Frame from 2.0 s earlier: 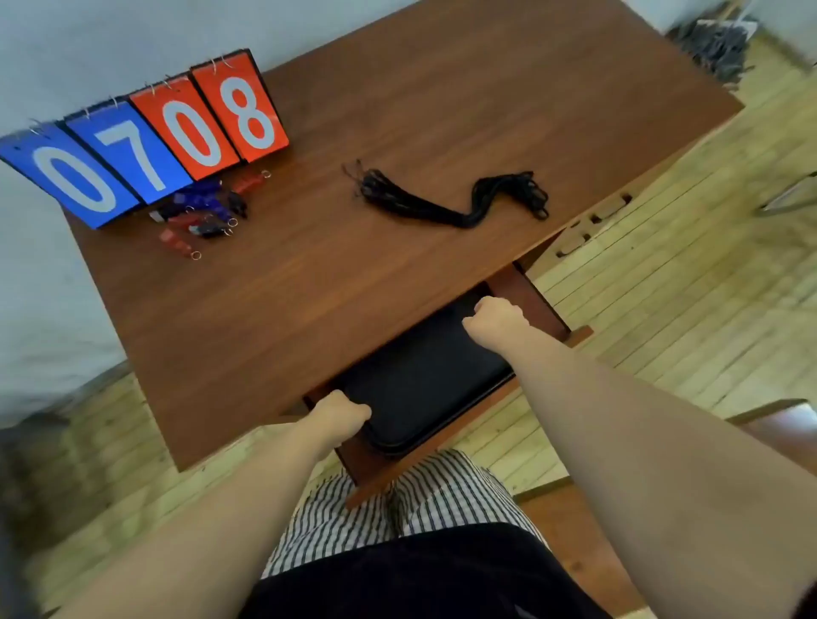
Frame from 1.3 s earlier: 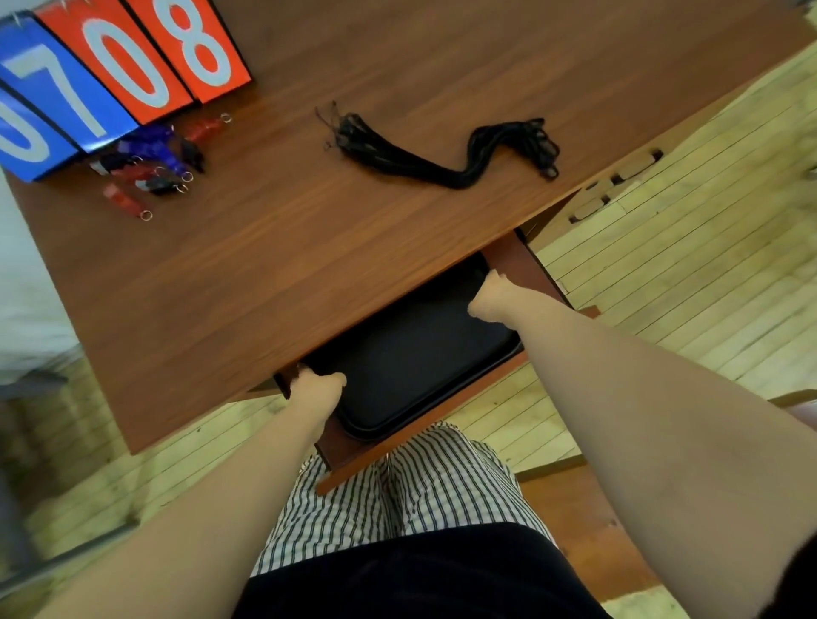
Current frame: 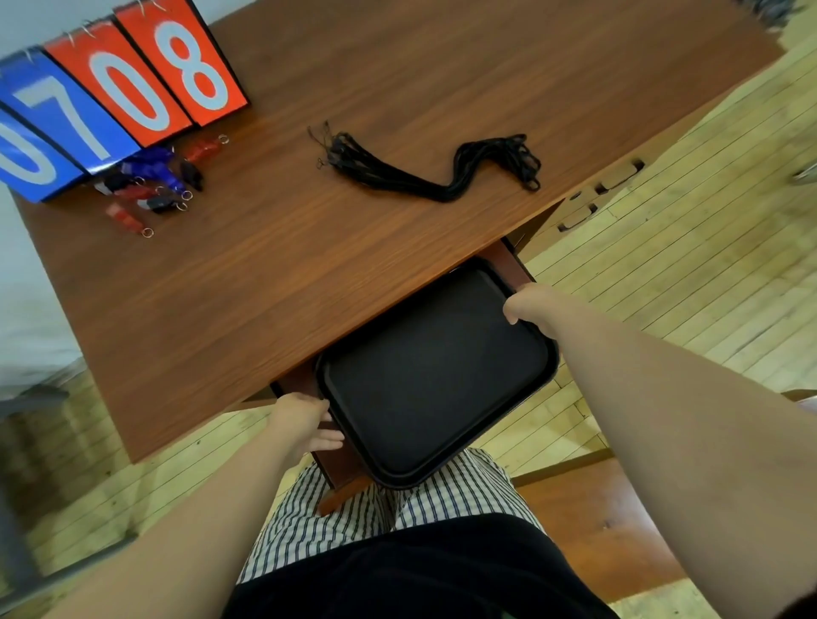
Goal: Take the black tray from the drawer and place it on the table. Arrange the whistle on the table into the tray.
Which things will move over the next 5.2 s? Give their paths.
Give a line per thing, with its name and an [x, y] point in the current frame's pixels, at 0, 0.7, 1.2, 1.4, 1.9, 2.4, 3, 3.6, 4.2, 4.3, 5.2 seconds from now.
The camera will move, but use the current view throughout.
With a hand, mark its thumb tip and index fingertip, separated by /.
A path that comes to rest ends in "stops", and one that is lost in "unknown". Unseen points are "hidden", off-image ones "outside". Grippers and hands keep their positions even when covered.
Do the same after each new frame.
black tray: [437, 370] [436, 374] [378, 338] [352, 334] [304, 310] [260, 282] [256, 281] [254, 276] [248, 273] [247, 274] [250, 289]
left hand: [329, 406]/[322, 403] [317, 408]/[318, 412] [248, 376]/[251, 374] [216, 379]/[213, 369] [159, 361]/[161, 351] [129, 337]/[120, 316] [136, 337]/[117, 317] [135, 339]/[126, 324] [131, 344]/[116, 308] [134, 340]/[112, 305] [133, 328]/[104, 302]
right hand: [517, 319]/[522, 300] [529, 318]/[531, 308] [465, 289]/[479, 273] [432, 291]/[444, 273] [362, 261]/[389, 245] [319, 232]/[342, 208] [361, 246]/[345, 209] [361, 241]/[354, 215] [355, 244]/[345, 217] [354, 243]/[345, 213] [243, 222]/[240, 186]

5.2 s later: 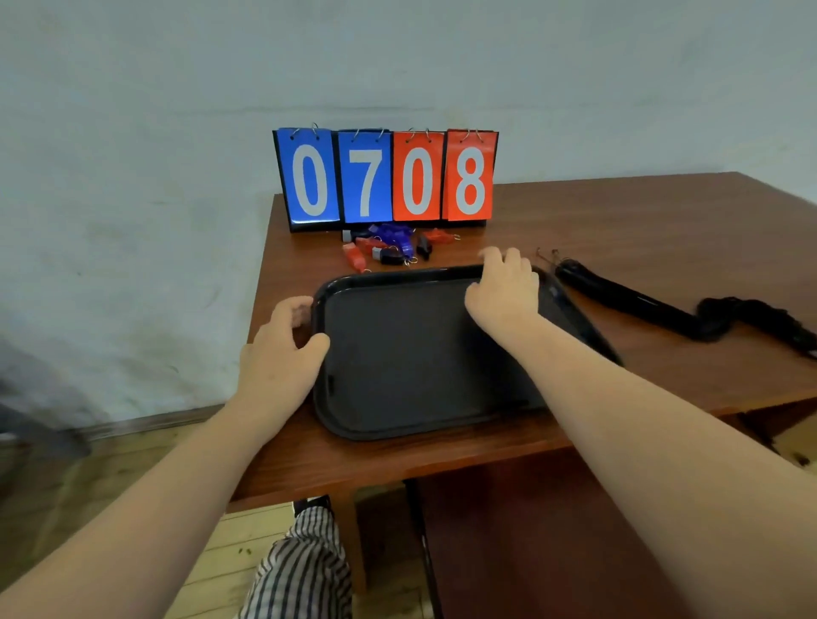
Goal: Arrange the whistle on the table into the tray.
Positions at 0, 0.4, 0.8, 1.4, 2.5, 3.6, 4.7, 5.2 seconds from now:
red whistle: [439, 236] [439, 236] [439, 236] hidden hidden [426, 243] [338, 215] [323, 209]
black whistle: [424, 248] hidden hidden hidden hidden hidden [364, 243] [350, 245]
blue whistle: [403, 245] hidden hidden hidden [338, 229] [345, 231] hidden [315, 220]
left hand: [323, 331]/[315, 295] [361, 233]/[340, 206] [353, 225]/[346, 217] [346, 215]/[350, 214] [360, 236]/[357, 219] [361, 234]/[363, 223] [353, 221]/[351, 216] [338, 211]/[334, 204]
right hand: [473, 283]/[485, 253] [373, 253]/[394, 231] [377, 254]/[392, 241] [381, 254]/[405, 234] [363, 236]/[370, 209] [414, 248]/[419, 220] [353, 244]/[365, 235] [354, 234]/[348, 231]

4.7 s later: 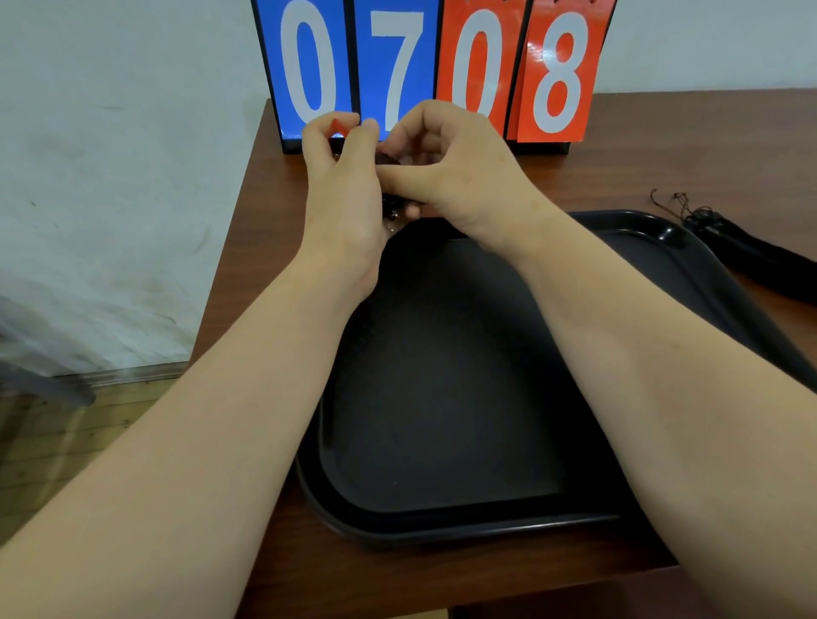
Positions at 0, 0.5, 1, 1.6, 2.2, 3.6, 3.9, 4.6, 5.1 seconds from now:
red whistle: hidden hidden hidden [410, 207] [375, 197] [357, 251] [357, 250] [355, 244] [355, 244]
red whistle: [347, 121] [321, 108] [344, 115] [347, 120] [312, 111] [238, 109] [242, 114] [342, 117] [396, 115]
black whistle: [389, 172] [367, 175] [381, 174] [385, 176] [364, 166] [308, 152] [308, 155] [362, 164] [390, 172]
blue whistle: hidden [314, 133] [322, 140] [329, 135] [301, 133] [236, 137] hidden hidden hidden
left hand: [373, 131]/[370, 124] [347, 110]/[341, 99] [363, 96]/[349, 119] [369, 101]/[354, 118] [330, 88]/[320, 106] [249, 78]/[248, 99] [252, 86]/[252, 107] [332, 78]/[344, 110] [391, 72]/[395, 57]
right hand: [371, 172]/[391, 158] [373, 153]/[362, 149] [386, 188]/[385, 192] [387, 193]/[391, 200] [377, 184]/[393, 179] [400, 242]/[393, 233] [399, 241]/[392, 233] [406, 157]/[400, 155] [421, 135]/[404, 156]

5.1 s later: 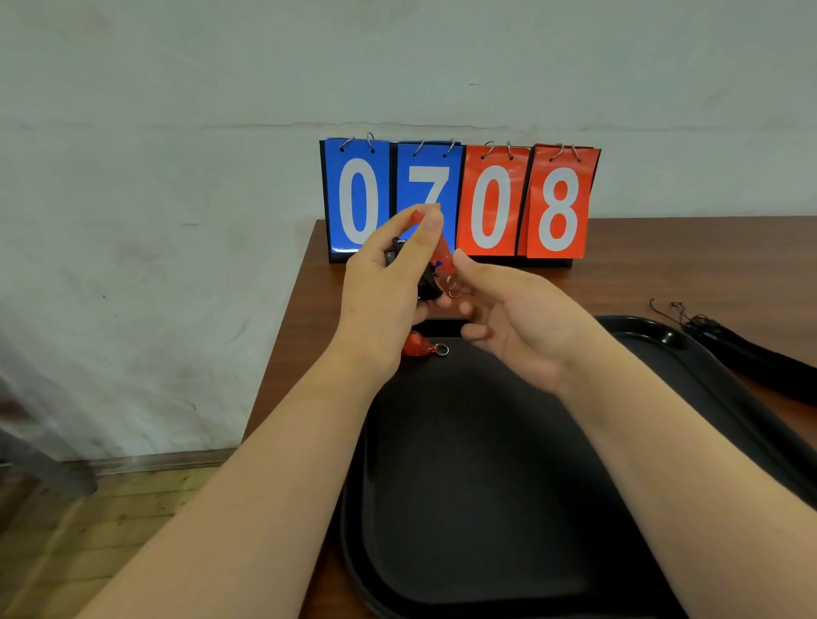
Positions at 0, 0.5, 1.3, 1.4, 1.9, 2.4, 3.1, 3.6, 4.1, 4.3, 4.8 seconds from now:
red whistle: [437, 245] [447, 241] [402, 360] [402, 359] [403, 356] stops
black whistle: [426, 283] [406, 266] [346, 261] [347, 261] [352, 262] [385, 254] [438, 248] [499, 213] [435, 273] [408, 318] [399, 380]
blue whistle: hidden hidden hidden hidden hidden [389, 281] [429, 288] [405, 270] [344, 262] [340, 260] [346, 263]
left hand: [432, 215]/[434, 203] [399, 197]/[401, 196] [311, 209]/[328, 220] [310, 208]/[327, 220] [314, 209]/[331, 220] [357, 202]/[389, 238] [407, 202]/[458, 258] [364, 199]/[426, 246] [296, 223]/[354, 238] [293, 227]/[345, 237] [301, 228]/[351, 240]
right hand: [453, 257]/[437, 270] [466, 259]/[454, 268] [426, 354]/[429, 357] [426, 354]/[431, 356] [426, 353]/[436, 357] [443, 273]/[440, 287] [445, 268]/[447, 238] [510, 206]/[475, 214] [445, 288]/[426, 281] [431, 332]/[415, 331] [419, 365]/[422, 371]

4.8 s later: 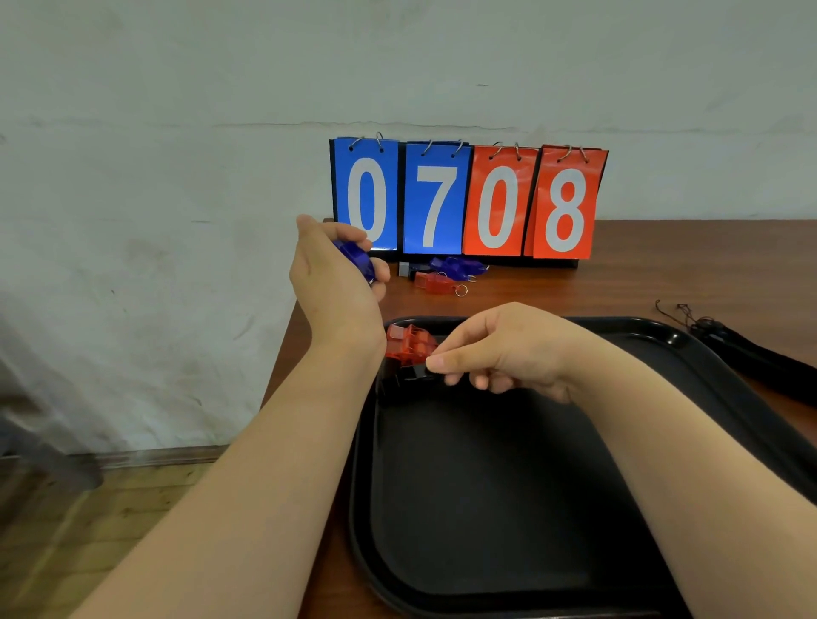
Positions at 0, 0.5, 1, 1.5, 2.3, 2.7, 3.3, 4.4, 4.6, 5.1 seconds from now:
black whistle: [408, 375] [406, 362] [408, 360] [415, 360] stops
blue whistle: [356, 260] [357, 261] [363, 262] [415, 264] [444, 262] [433, 262] [408, 388] [407, 376] stops
left hand: [312, 225]/[361, 237] [315, 226]/[364, 238] [327, 228]/[368, 237] [402, 240]/[419, 230] [426, 229]/[445, 220] [353, 241]/[368, 231] [326, 253]/[336, 235] [333, 252]/[344, 237] [334, 251]/[346, 236] [407, 231]/[427, 231]
right hand: [427, 362]/[430, 368] [424, 358]/[438, 365] [426, 351]/[444, 359] [453, 267]/[444, 280] [454, 274]/[442, 279] [455, 282]/[442, 279] [438, 380]/[436, 386] [431, 378]/[443, 382] [432, 377]/[446, 382] [444, 296]/[441, 303]

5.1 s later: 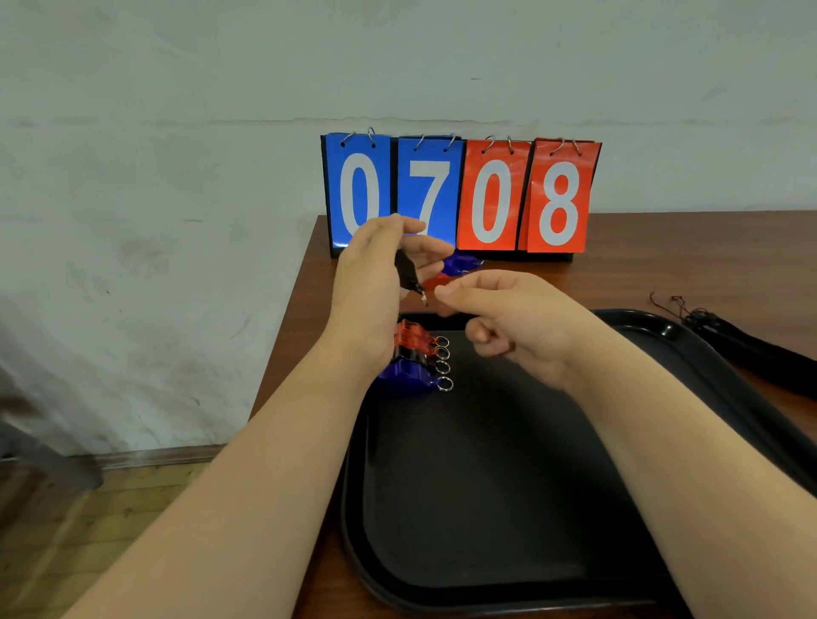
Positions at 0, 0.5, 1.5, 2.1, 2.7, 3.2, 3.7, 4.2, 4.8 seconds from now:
black whistle with grey tip: [407, 272] [421, 270] [409, 292] [406, 398] [400, 392] [403, 391] stops
blue whistle: [460, 264] [460, 264] [460, 264] [460, 264] [460, 264] [460, 264] [460, 264] [460, 264] [456, 283]
left hand: [398, 227]/[419, 227] [410, 213]/[441, 210] [324, 215]/[365, 217] [312, 233]/[345, 230] [319, 236]/[347, 230] [322, 236]/[348, 230] [325, 236]/[348, 229] [335, 245]/[347, 232] [343, 242]/[358, 232]
right hand: [436, 292]/[434, 299] [437, 276]/[410, 294] [438, 302]/[438, 320] [430, 390]/[443, 404] [423, 389]/[450, 408] [422, 391]/[456, 407] [435, 313]/[453, 341] [414, 290]/[439, 243] [429, 295]/[438, 257]

